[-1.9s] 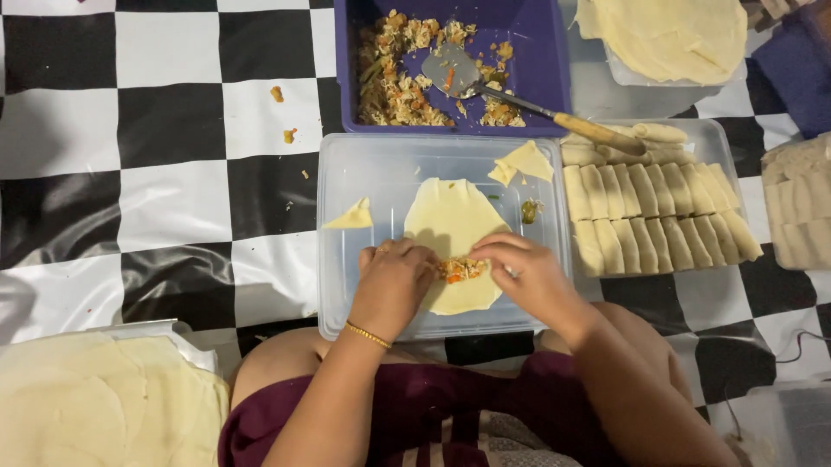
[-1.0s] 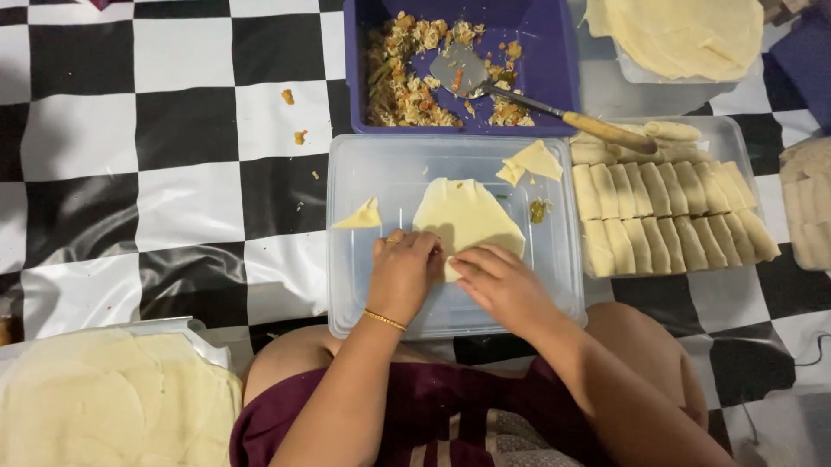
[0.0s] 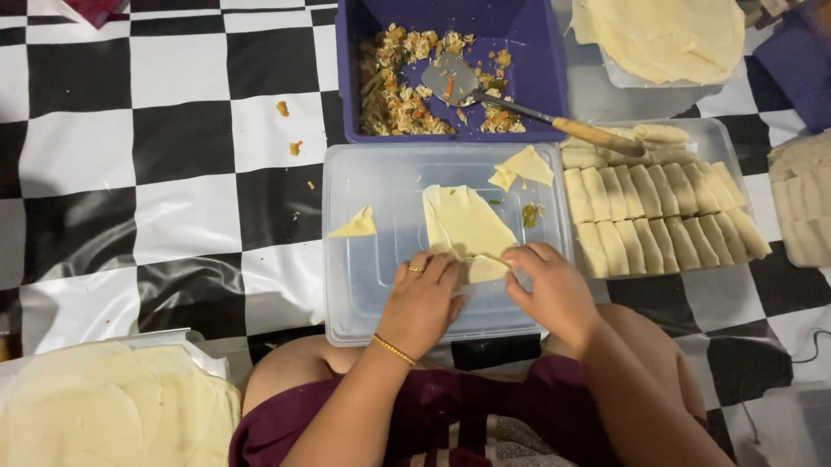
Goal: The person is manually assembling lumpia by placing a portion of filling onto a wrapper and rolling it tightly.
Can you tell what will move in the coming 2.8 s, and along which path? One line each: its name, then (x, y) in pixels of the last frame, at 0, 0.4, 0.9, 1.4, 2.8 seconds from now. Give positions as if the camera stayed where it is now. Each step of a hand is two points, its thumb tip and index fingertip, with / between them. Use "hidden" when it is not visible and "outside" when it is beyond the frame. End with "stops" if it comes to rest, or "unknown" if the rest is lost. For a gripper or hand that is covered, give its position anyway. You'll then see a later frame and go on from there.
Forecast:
pale yellow lumpia wrapper: (466, 236) (455, 229) (452, 230) (452, 213) (468, 187)
left hand: (461, 301)/(459, 267) (471, 288)/(462, 249) (450, 281)/(448, 257) (446, 252)/(439, 232) (449, 205)/(455, 180)
right hand: (509, 275)/(505, 268) (488, 265)/(483, 262) (467, 274)/(467, 256) (472, 244)/(471, 236) (481, 188)/(481, 160)

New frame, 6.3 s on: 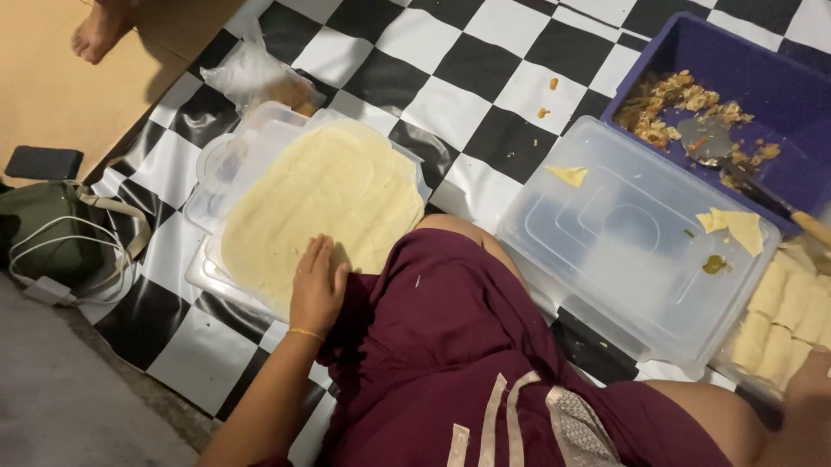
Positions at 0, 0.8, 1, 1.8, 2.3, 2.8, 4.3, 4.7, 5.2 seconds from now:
pale yellow lumpia wrapper: hidden (307, 244) (304, 243) (342, 273) (588, 361) (646, 304) (666, 257) stops
metal spatula with wooden handle: (769, 198) (769, 198) (769, 198) (769, 198) (769, 198) (769, 198) (810, 206) (820, 212) outside
portion of vegetable filling: hidden hidden hidden hidden hidden hidden hidden (732, 133) (741, 196)
left hand: (347, 267)/(329, 241) (284, 236)/(281, 226) (271, 229)/(268, 239) (359, 269)/(359, 276) (610, 323)/(605, 317) (644, 265)/(631, 258) (653, 185)/(655, 181) (646, 183)/(650, 182) (655, 191)/(670, 182)

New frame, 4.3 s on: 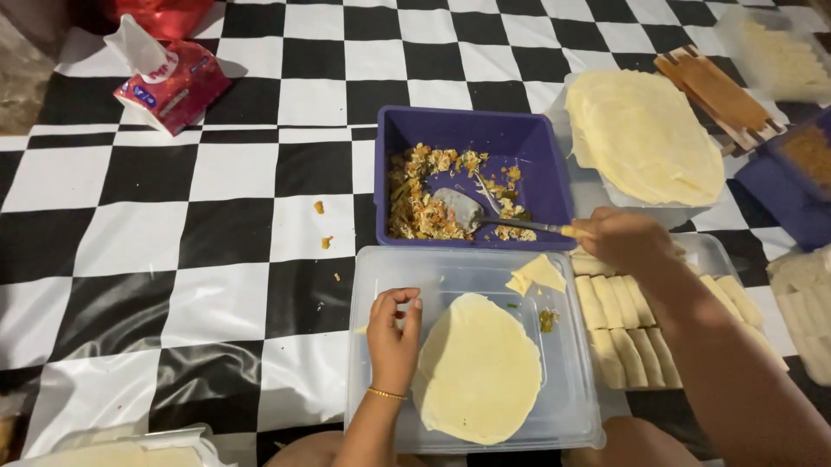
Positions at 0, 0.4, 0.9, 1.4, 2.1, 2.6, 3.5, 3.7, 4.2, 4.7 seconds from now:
pale yellow lumpia wrapper: (476, 370) (476, 370) (476, 370) (476, 370) (476, 370) (476, 370) (476, 370) (476, 370) (476, 370) (466, 355)
metal spatula with wooden handle: (535, 226) (543, 228) (643, 285) (647, 350) (547, 228) stops
portion of vegetable filling: hidden (450, 197) (489, 256) (481, 380) (476, 381) (470, 378) (456, 369) (461, 370) (468, 380) (467, 379)
left hand: (417, 305)/(417, 298) (411, 305)/(414, 300) (421, 317)/(427, 301) (469, 374)/(472, 367) (459, 395)/(463, 372) (452, 376)/(451, 371) (435, 379)/(437, 344) (443, 374)/(442, 360) (452, 388)/(447, 367) (441, 409)/(438, 398)
right hand: (588, 239)/(578, 224) (605, 254)/(599, 239) (758, 332)/(748, 299) (787, 388)/(764, 360) (579, 264)/(577, 243) (505, 379)/(498, 368) (470, 371)/(461, 336) (477, 386)/(470, 363) (495, 379)/(483, 379) (493, 413)/(489, 408)

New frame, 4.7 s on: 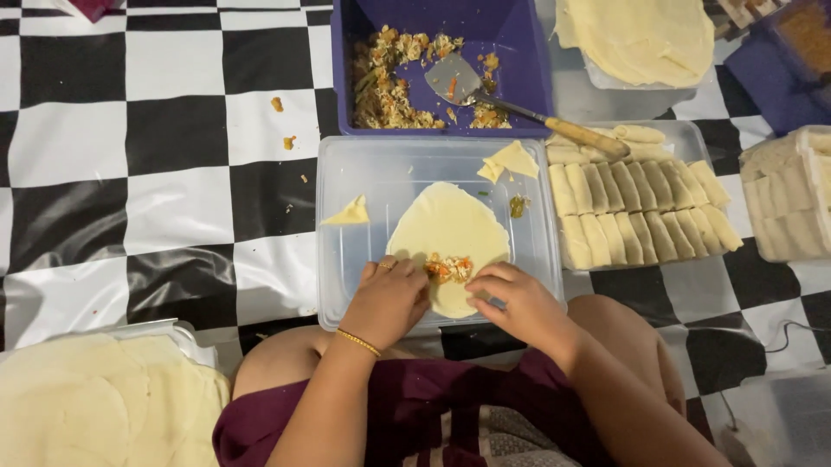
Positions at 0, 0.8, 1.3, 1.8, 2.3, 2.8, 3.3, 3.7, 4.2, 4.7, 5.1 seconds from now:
pale yellow lumpia wrapper: (448, 248) (449, 248) (449, 238) (451, 242) (451, 241) (452, 238) (461, 236) (451, 239) (448, 237) (449, 225) (446, 222)
left hand: (425, 300)/(421, 291) (426, 304)/(418, 297) (412, 258)/(406, 249) (393, 296)/(385, 285) (385, 278)/(386, 281) (421, 275)/(427, 266) (477, 316)/(470, 267) (436, 272)/(431, 261) (438, 287)/(445, 268) (447, 261)/(437, 245) (437, 231)/(446, 222)
right hand: (475, 298)/(472, 294) (471, 305)/(471, 296) (474, 266)/(463, 261) (433, 284)/(429, 263) (428, 284)/(425, 259) (457, 283)/(451, 241) (499, 274)/(492, 272) (472, 270)/(468, 271) (456, 282)/(456, 265) (468, 257)/(466, 253) (475, 224)/(461, 219)

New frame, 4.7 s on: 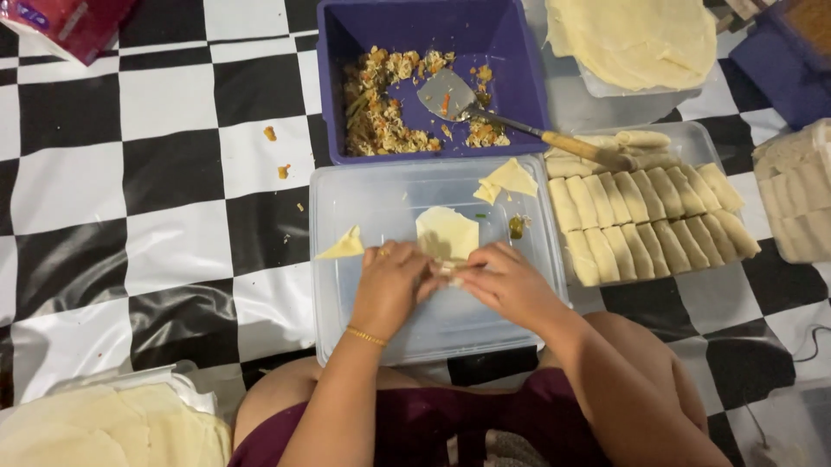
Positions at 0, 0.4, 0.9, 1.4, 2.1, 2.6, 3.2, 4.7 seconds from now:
pale yellow lumpia wrapper: (447, 243) (445, 238) (445, 223) (457, 210) (457, 237) (595, 246) (736, 178) hidden
left hand: (443, 287)/(432, 271) (431, 256)/(439, 246) (422, 223)/(417, 215) (438, 226)/(439, 196) (390, 223)/(467, 214) (482, 274)/(482, 223) (480, 277)/(477, 252) outside
right hand: (464, 282)/(462, 277) (470, 247)/(455, 242) (469, 225)/(465, 221) (470, 218)/(465, 188) (463, 260)/(483, 204) (601, 232)/(596, 220) (731, 187)/(747, 178) (583, 239)/(596, 222)

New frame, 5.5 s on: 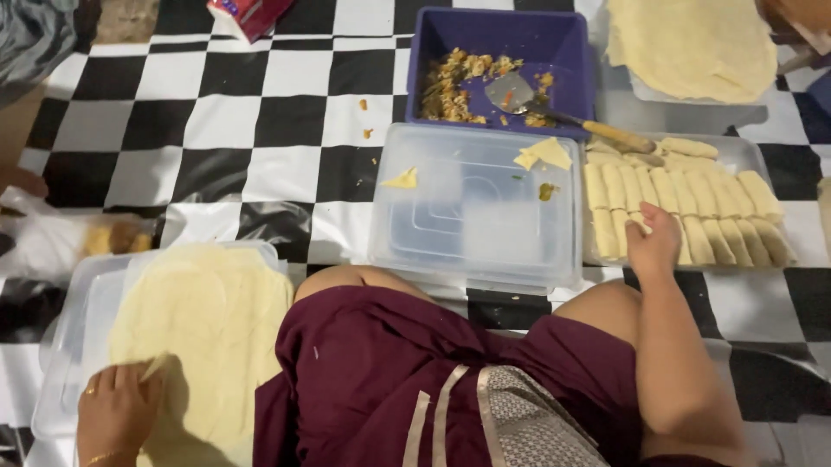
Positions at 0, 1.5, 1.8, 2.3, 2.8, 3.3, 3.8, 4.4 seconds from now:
pale yellow lumpia wrapper: (175, 383) (278, 413) (509, 384) (510, 357) (520, 307) (518, 200) (487, 216) (496, 206)
metal spatula with wooden handle: (569, 119) (569, 119) (569, 119) (569, 119) (569, 119) (569, 119) (569, 119) (587, 118)
left hand: (150, 377)/(140, 368) (279, 429)/(282, 409) (450, 367)/(468, 356) (481, 358)/(510, 348) (487, 306)/(490, 301) (483, 202)/(479, 199) (478, 290)/(471, 275) (442, 145)/(443, 137)
right hand: (632, 225)/(643, 210) (542, 297)/(536, 269) (517, 386)/(509, 358) (519, 354)/(517, 335) (554, 313)/(555, 305) (550, 205)/(544, 209) (531, 261)/(528, 249) (619, 135)/(630, 130)

